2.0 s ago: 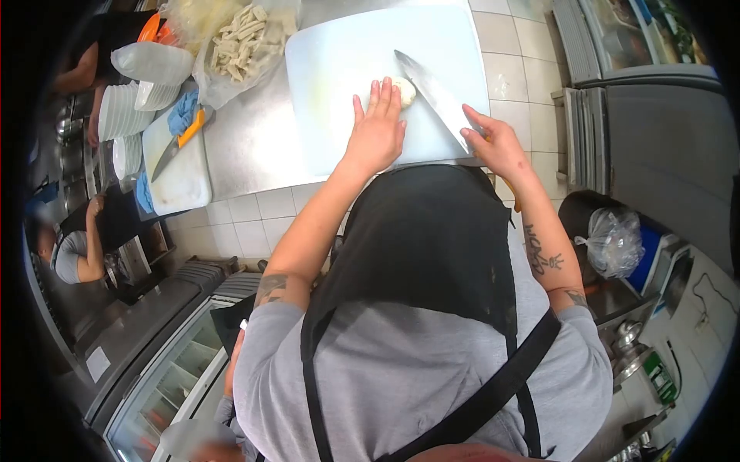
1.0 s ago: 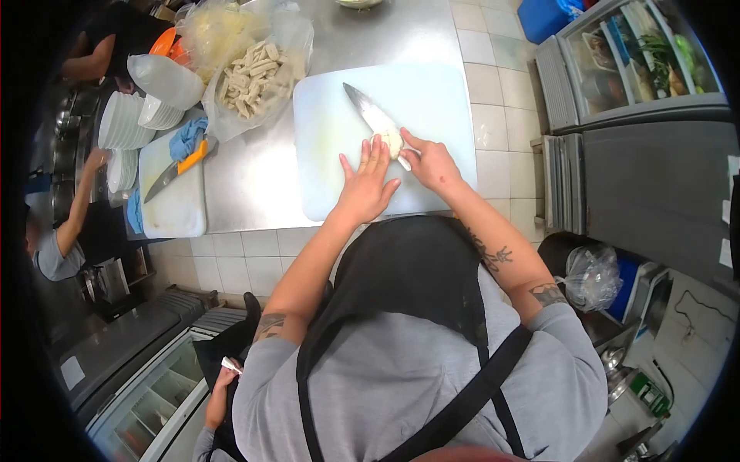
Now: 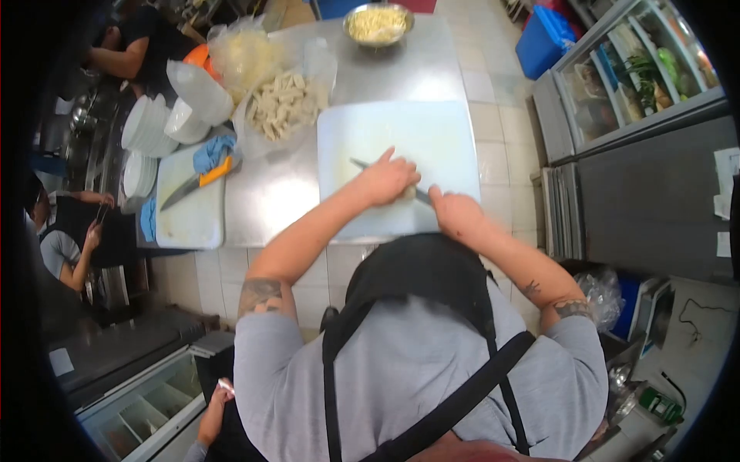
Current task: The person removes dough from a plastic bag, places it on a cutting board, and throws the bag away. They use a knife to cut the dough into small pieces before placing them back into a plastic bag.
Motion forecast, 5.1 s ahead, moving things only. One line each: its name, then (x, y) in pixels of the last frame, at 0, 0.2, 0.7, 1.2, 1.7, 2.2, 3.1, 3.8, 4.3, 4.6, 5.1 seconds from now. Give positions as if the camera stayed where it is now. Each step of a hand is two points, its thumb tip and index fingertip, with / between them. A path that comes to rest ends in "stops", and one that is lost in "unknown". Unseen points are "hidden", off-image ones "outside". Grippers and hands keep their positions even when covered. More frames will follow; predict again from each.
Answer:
chef's knife with orange handle: (421, 195) (419, 203) (417, 201) (454, 173) (430, 179) (435, 185) (430, 192) (418, 174) (426, 196) (411, 179) (422, 194)
lump of dough: (406, 188) (402, 195) (401, 190) (404, 174) (403, 174) (406, 171) (407, 171) (405, 171) stops
left hand: (399, 191)/(410, 183) (394, 201)/(405, 189) (393, 196)/(402, 184) (398, 176)/(399, 159) (403, 190)/(397, 167) (404, 180)/(402, 167) (399, 178)/(398, 167) (397, 183)/(395, 169) (394, 179)/(391, 171) (393, 181)/(390, 172) (391, 185)/(389, 177)
right hand: (442, 211)/(440, 200) (441, 216)/(445, 210) (433, 212)/(435, 207) (462, 188)/(467, 187) (446, 202)/(446, 196) (458, 216)/(458, 207) (459, 223)/(455, 212) (442, 201)/(442, 193) (454, 223)/(451, 211) (437, 203)/(434, 193) (451, 220)/(448, 209)

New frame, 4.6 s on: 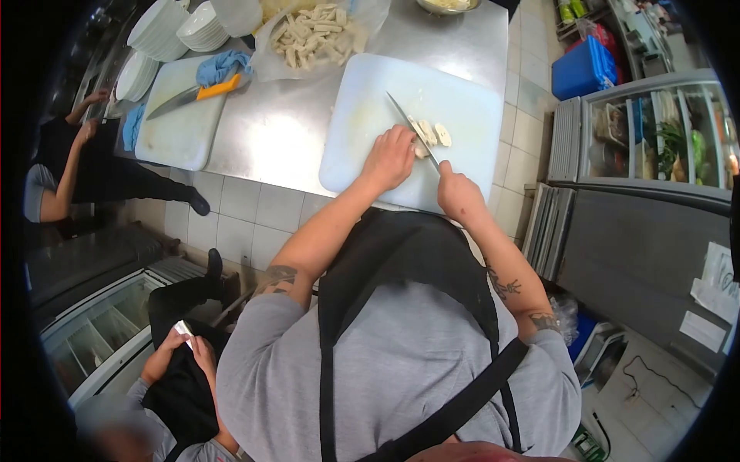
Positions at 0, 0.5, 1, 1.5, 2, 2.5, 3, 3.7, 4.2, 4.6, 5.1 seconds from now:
chef's knife with orange handle: (429, 152) (438, 171) (434, 171) (464, 179) (467, 166) (428, 156) (372, 114) (434, 121) (430, 125) stops
lump of dough: (425, 137) (426, 139) (431, 141) (419, 140) (443, 142) (417, 124) (389, 114) (309, 26) hidden hidden hidden
left hand: (412, 149)/(412, 139) (408, 152)/(409, 143) (414, 173)/(433, 156) (403, 150)/(382, 95) (453, 154)/(446, 121) (426, 124)/(419, 114) (372, 103)/(384, 99) (310, 25)/(302, 16) (306, 67)/(293, 49) (280, 87)/(265, 76) (276, 73)/(250, 71)
right hand: (448, 185)/(448, 174) (460, 207)/(459, 195) (452, 195)/(451, 178) (469, 205)/(472, 198) (469, 186)/(480, 163) (418, 171)/(428, 143) (368, 168)/(368, 135) (432, 168)/(435, 145) (431, 167)/(431, 143) (406, 161)/(398, 156) (404, 150)/(397, 147)

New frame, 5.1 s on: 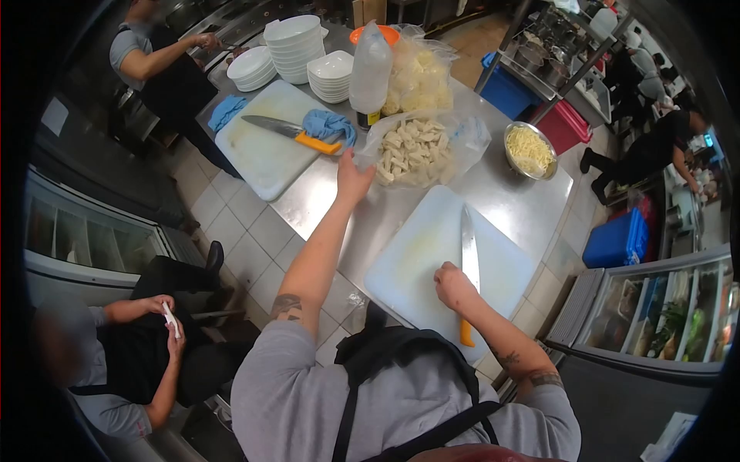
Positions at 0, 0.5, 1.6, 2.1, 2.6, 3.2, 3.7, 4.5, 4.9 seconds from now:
clear plastic bag of dough pieces: (416, 150) (418, 147) (408, 202) (416, 279) (421, 300) (419, 328) (426, 296) (530, 349) (478, 428)
left hand: (372, 166)/(353, 149) (368, 147)/(369, 146) (402, 235)/(373, 154) (436, 239)/(432, 228) (434, 256)/(438, 239) (449, 294)/(451, 251) (445, 259)/(449, 246) (504, 378)/(535, 356) (490, 429)/(493, 426)
right hand: (441, 285)/(437, 280) (476, 138)/(498, 130) (407, 148)/(404, 144) (381, 156)/(382, 132) (456, 312)/(429, 231) (359, 274)/(329, 253) (356, 350)/(323, 325) (468, 402)/(449, 400) (499, 441)/(507, 430)

